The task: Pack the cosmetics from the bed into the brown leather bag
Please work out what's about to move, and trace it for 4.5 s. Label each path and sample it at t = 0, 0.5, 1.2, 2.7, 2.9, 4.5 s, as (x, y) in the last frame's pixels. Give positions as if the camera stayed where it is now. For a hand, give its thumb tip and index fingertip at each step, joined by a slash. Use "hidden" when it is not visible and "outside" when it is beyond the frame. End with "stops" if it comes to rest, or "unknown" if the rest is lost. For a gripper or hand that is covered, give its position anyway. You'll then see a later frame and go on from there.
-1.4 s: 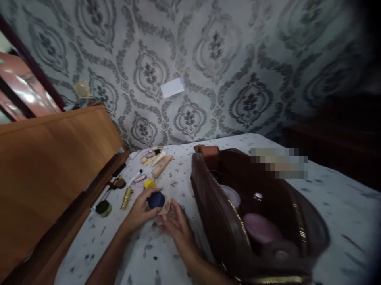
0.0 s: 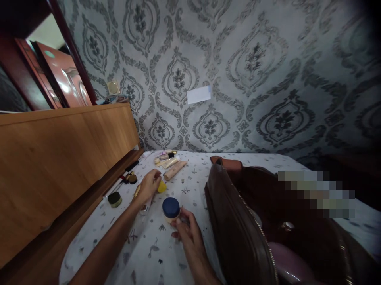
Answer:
wide beige cosmetic tube: (174, 169) (180, 166) (166, 158) (178, 179) stops
pink tube with silver cap: (149, 193) (149, 193) (149, 193) (149, 193) (148, 194) (175, 175)
left hand: (160, 177)/(162, 175) (180, 169)/(176, 166) (169, 159)/(170, 156) (157, 188)/(152, 183) (149, 205)/(146, 198) unknown
right hand: (176, 216)/(178, 211) (179, 215)/(179, 210) (177, 214)/(178, 210) (176, 217)/(177, 211) (175, 216)/(176, 211) (190, 212)/(191, 200)

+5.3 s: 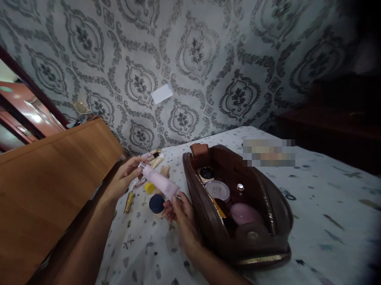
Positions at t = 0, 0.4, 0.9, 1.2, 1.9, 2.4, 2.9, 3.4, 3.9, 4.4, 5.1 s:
pink tube with silver cap: (160, 181) (159, 183) (155, 184) (151, 184) (151, 170) (213, 151) (227, 171) stops
left hand: (142, 168)/(147, 162) (142, 169)/(147, 162) (138, 167)/(140, 161) (138, 169)/(141, 163) (141, 152)/(142, 145) (206, 133)/(202, 128) (226, 160)/(227, 155) (228, 161)/(226, 154) (228, 164)/(225, 152) stops
right hand: (173, 193)/(172, 194) (170, 195)/(169, 201) (167, 196)/(164, 203) (165, 197)/(164, 195) (163, 202)/(167, 194) (159, 206)/(159, 205) (159, 206)/(158, 208) (158, 208)/(156, 210) stops

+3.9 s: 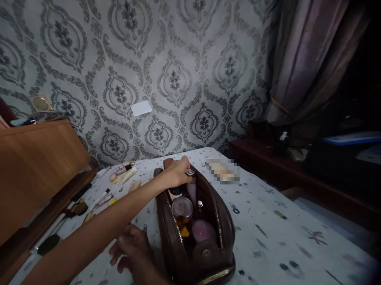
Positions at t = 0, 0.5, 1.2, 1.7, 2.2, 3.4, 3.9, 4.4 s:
slim cream tube with silver cap: (121, 177) (121, 177) (121, 177) (121, 177) (121, 177) (119, 177) (120, 176) (105, 181)
left hand: (192, 180)/(190, 170) (192, 183)/(189, 168) (190, 182)/(190, 167) (190, 184)/(189, 164) (185, 168)/(183, 154) (117, 183)/(115, 180) (118, 182)/(115, 179) (107, 183)/(106, 190)
right hand: (118, 231)/(117, 234) (118, 230)/(116, 234) (117, 234)/(116, 235) (117, 234)/(116, 236) (113, 235)/(114, 238) (109, 241)/(116, 254) (109, 241)/(116, 254) (110, 240)/(114, 251)

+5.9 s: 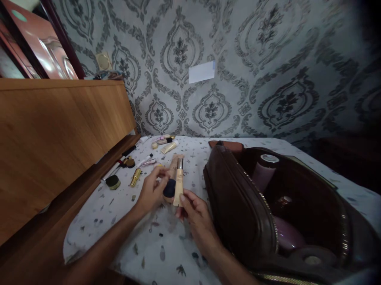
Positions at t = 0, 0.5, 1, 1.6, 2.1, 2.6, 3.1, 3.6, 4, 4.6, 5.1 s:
slim cream tube with silver cap: (179, 185) (173, 187) (170, 187) (168, 182) (170, 183) (176, 166) (290, 159) (309, 176) (302, 191) (294, 188) (290, 187)
left hand: (168, 176)/(171, 172) (172, 165)/(174, 162) (167, 164)/(170, 161) (164, 163)/(162, 163) (161, 160)/(162, 160) (166, 149)/(164, 147) (279, 132)/(267, 127) (306, 157)/(305, 150) (304, 173)/(309, 172) (286, 168)/(303, 174) (282, 165)/(298, 172)
right hand: (179, 193)/(174, 196) (174, 196)/(168, 196) (172, 198)/(169, 191) (174, 196)/(170, 192) (182, 191)/(174, 198) (190, 190)/(170, 197) (194, 193)/(169, 200) (192, 194)/(171, 204) (183, 190)/(171, 207) (177, 191)/(170, 207) (180, 193)/(170, 205)

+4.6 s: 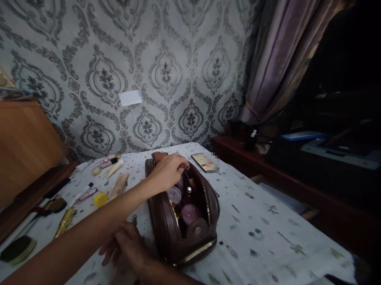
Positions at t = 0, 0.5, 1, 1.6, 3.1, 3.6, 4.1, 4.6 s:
left hand: (181, 168)/(189, 169) (179, 166)/(188, 168) (178, 164)/(188, 167) (143, 176)/(153, 178) (174, 170)/(187, 166) (176, 172)/(188, 168) (178, 171)/(187, 166) (158, 167)/(167, 165)
right hand: (109, 218)/(103, 241) (110, 220)/(104, 238) (112, 220)/(103, 235) (109, 225)/(102, 240) (106, 226)/(99, 244) (106, 225)/(97, 246) (107, 225)/(100, 245) (108, 226)/(106, 240)

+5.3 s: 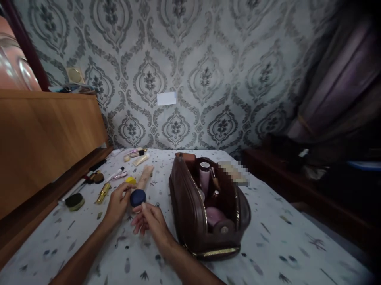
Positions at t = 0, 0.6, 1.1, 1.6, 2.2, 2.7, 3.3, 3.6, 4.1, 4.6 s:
black makeup brush: (98, 165) (98, 165) (98, 165) (98, 165) (98, 165) (101, 162) (107, 162) (109, 163) (111, 161) (114, 159)
left hand: (131, 188)/(136, 188) (92, 188)/(98, 180) (105, 193)/(104, 188) (105, 188)/(104, 186) (78, 183)/(81, 183) (102, 167)/(100, 164) (105, 165)/(102, 163) (106, 166)/(104, 166) unknown
right hand: (144, 200)/(133, 211) (141, 202)/(136, 207) (144, 203)/(148, 199) (132, 204)/(140, 192) (135, 210)/(140, 195) (139, 206)/(142, 195) (141, 208)/(143, 195) (141, 211)/(142, 195) (141, 216)/(140, 195) (142, 211)/(141, 194)

